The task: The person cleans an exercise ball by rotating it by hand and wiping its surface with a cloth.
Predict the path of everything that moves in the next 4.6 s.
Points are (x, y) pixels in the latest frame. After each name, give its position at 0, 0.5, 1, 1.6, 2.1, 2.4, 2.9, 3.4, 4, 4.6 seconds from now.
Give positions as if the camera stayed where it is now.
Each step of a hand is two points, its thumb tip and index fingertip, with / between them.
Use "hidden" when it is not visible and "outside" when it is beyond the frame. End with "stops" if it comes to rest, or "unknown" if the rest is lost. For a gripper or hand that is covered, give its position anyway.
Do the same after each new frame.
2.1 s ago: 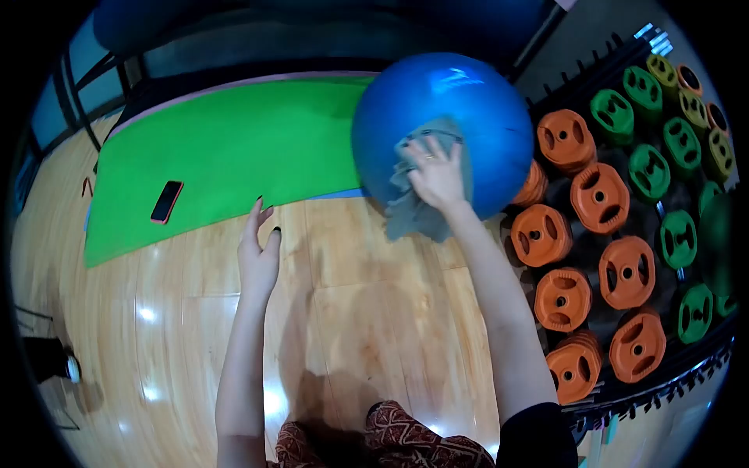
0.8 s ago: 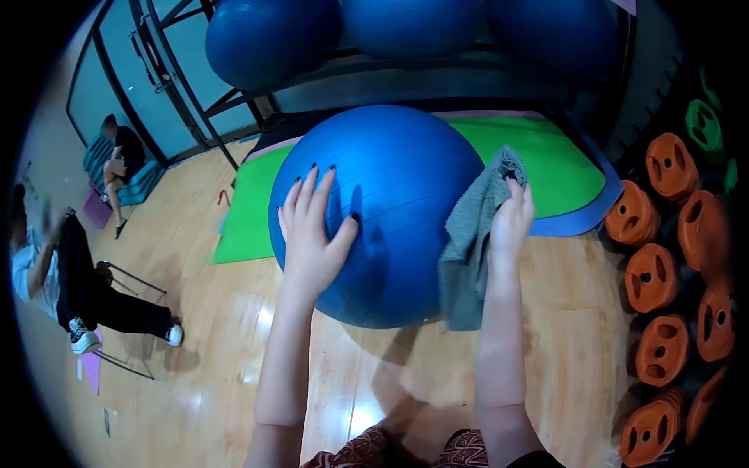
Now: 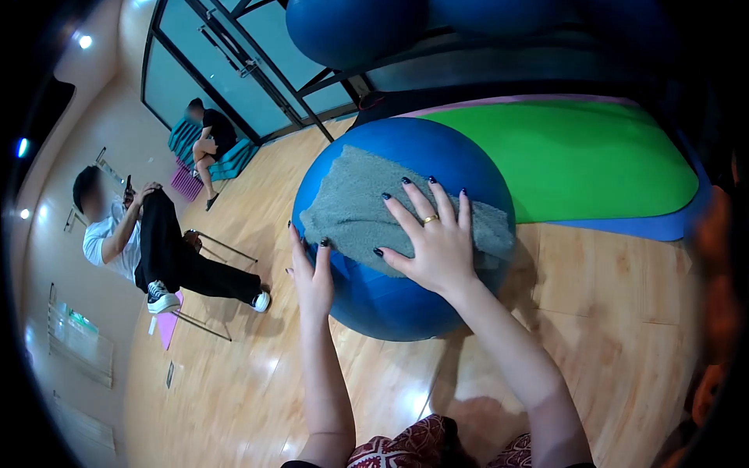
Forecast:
blue exercise ball: (404, 228) (435, 211) (450, 204) (446, 200) (427, 206) (428, 215) (423, 210) (428, 213) (427, 214) (401, 218)
grey-green cloth: (380, 211) (525, 163) (495, 175) (515, 169) (460, 176) (436, 187) (498, 211) (482, 195) (455, 199) (482, 246)
left hand: (321, 245)/(289, 223) (362, 247)/(345, 227) (401, 259)/(358, 229) (381, 241)/(341, 224) (339, 257)/(324, 255) (398, 281)/(377, 231) (435, 260)/(423, 211) (433, 275)/(426, 214) (424, 268)/(406, 209) (404, 268)/(382, 219)
right hand: (388, 245)/(392, 201) (543, 197)/(556, 180) (459, 212)/(467, 180) (516, 214)/(521, 206) (439, 209)/(446, 188) (408, 221)/(411, 199) (475, 225)/(489, 212) (465, 215)/(475, 195) (427, 229)/(431, 219) (468, 237)/(477, 227)

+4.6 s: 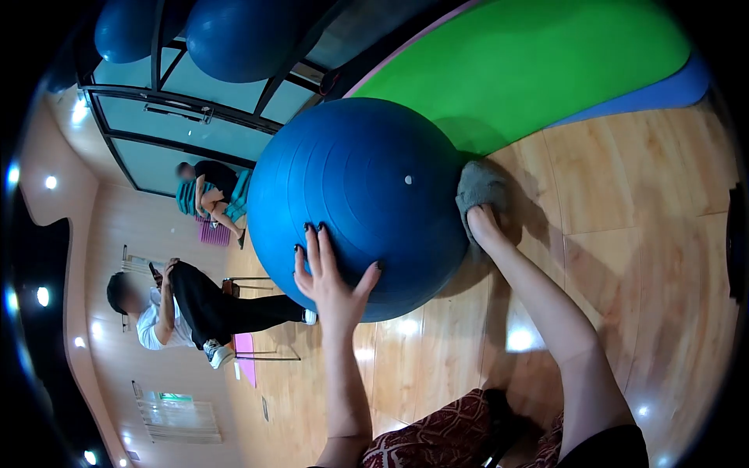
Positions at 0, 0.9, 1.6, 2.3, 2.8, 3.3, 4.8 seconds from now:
blue exercise ball: (360, 208) (357, 214) (321, 230) (328, 249) (343, 223) (346, 225) (338, 227)
grey-green cloth: (480, 193) (507, 219) (463, 187) (354, 140) (466, 147) (467, 174) (437, 152)
left hand: (372, 267)/(319, 230) (445, 287)/(415, 233) (268, 291)/(248, 272) (301, 253)/(255, 232) (327, 213)/(279, 182) (382, 229)/(338, 189) (342, 233)/(301, 208)
right hand: (458, 190)/(466, 174) (515, 190)/(493, 194) (460, 163)/(448, 154) (318, 162)/(332, 139) (434, 145)/(440, 122) (445, 171)/(452, 149) (408, 179)/(410, 140)

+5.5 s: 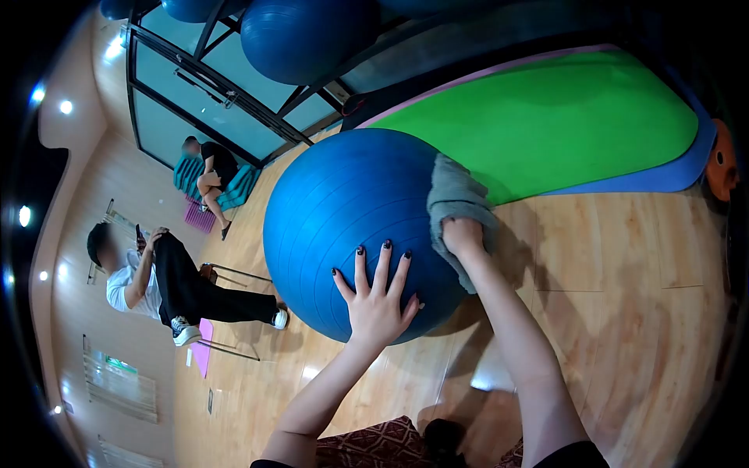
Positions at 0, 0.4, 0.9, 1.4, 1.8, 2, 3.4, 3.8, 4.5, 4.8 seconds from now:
blue exercise ball: (369, 235) (360, 247) (349, 248) (346, 249) (365, 242) (366, 241) (349, 253) stops
grey-green cloth: (459, 205) (464, 179) (408, 223) (458, 235) (390, 215) (436, 205) (397, 214) (370, 256) (304, 263) (315, 258)
left hand: (413, 298)/(406, 256) (392, 317)/(378, 284) (343, 282)/(313, 255) (327, 251)/(285, 229) (355, 272)/(315, 231) (360, 266)/(321, 226) (349, 254)/(317, 209) (332, 266)/(330, 257) (255, 269)/(247, 241) (295, 272)/(276, 224)
right hand: (437, 205)/(444, 185) (435, 187)/(444, 160) (375, 239)/(386, 202) (426, 226)/(430, 208) (351, 234)/(355, 191) (407, 210)/(416, 182) (411, 161)/(370, 152) (381, 187)/(343, 192) (359, 224)/(345, 226) (332, 269)/(326, 218)

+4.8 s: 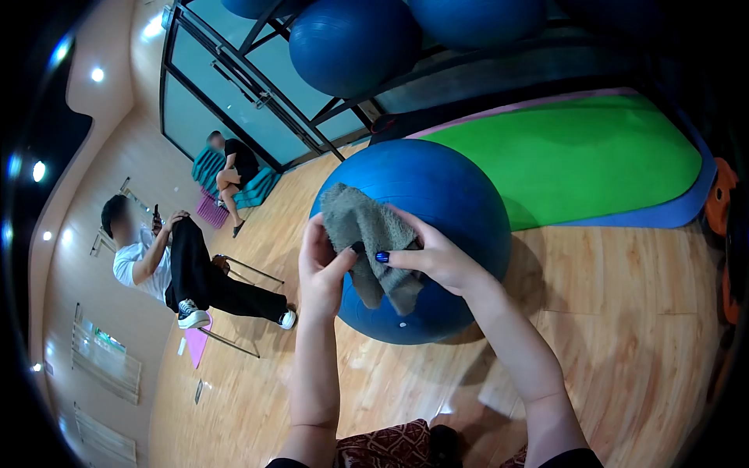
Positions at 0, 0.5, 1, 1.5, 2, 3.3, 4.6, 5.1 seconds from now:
blue exercise ball: (410, 240) (419, 235) (424, 231) (408, 236) (395, 242) (370, 224) (376, 230) (379, 233)
grey-green cloth: (370, 243) (475, 173) (454, 201) (484, 209) (431, 213) (402, 176) (407, 189) (427, 164)
left hand: (352, 253)/(340, 210) (397, 248)/(366, 214) (400, 268)/(346, 222) (355, 279)/(312, 235) (390, 264)/(337, 213) (414, 248)/(347, 210) (424, 249)/(357, 216) (418, 261)/(344, 225)
right hand: (387, 252)/(380, 214) (491, 170)/(479, 158) (435, 217)/(437, 182) (488, 209)/(492, 191) (412, 247)/(416, 209) (394, 206)/(373, 179) (395, 230)/(379, 204) (388, 163)/(395, 149)

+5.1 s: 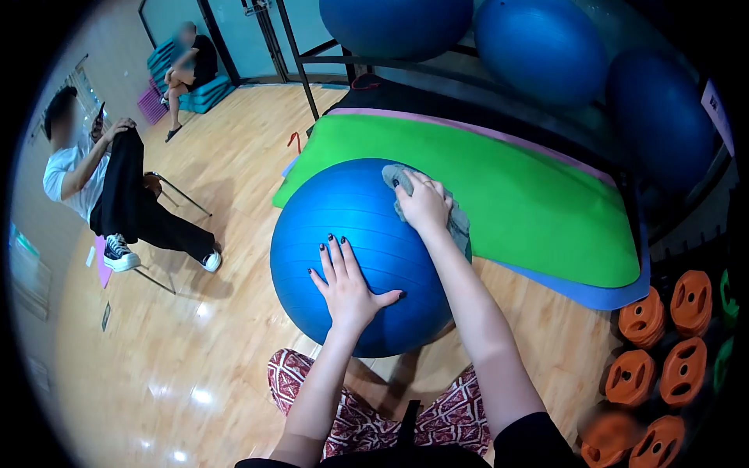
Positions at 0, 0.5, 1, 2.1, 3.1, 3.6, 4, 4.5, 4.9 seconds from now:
blue exercise ball: (369, 257) (366, 259) (358, 260) (346, 260) (338, 265) (341, 269) (337, 271) (334, 267) (344, 259)
grey-green cloth: (431, 205) (425, 204) (422, 220) (403, 257) (401, 225) (405, 248) (387, 272) (375, 294) (397, 277)
right hand: (397, 188)/(405, 172) (404, 198)/(410, 179) (407, 223)/(414, 201) (379, 277)/(387, 252) (374, 203)/(378, 191) (381, 239)/(388, 221) (356, 293)/(359, 270) (338, 330)/(339, 307) (365, 304)/(369, 284)

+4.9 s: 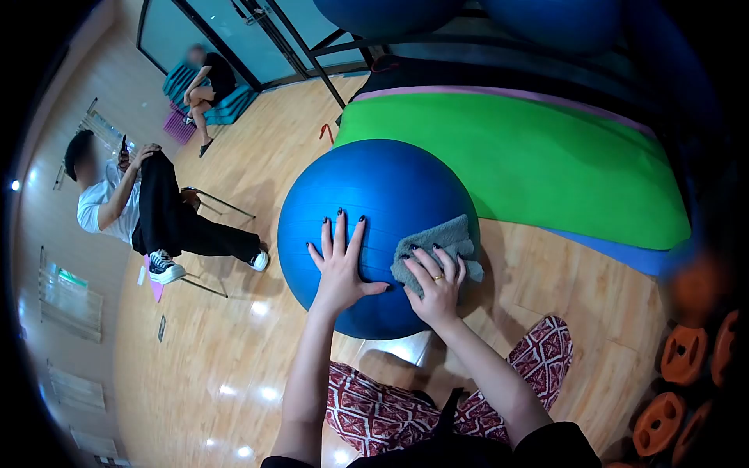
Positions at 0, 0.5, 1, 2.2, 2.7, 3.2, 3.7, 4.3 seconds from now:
blue exercise ball: (378, 239) (389, 235) (390, 232) (400, 229) (401, 232) (391, 238) (385, 240) (367, 244)
grey-green cloth: (437, 252) (457, 244) (454, 248) (477, 253) (470, 275) (465, 271) (447, 244) (421, 238)
right hand: (406, 284)/(406, 262) (430, 270)/(436, 243) (415, 271)/(424, 252) (448, 232)/(453, 228) (467, 245)/(473, 242) (445, 245)/(450, 244) (419, 209)/(425, 204) (396, 229)/(403, 198)

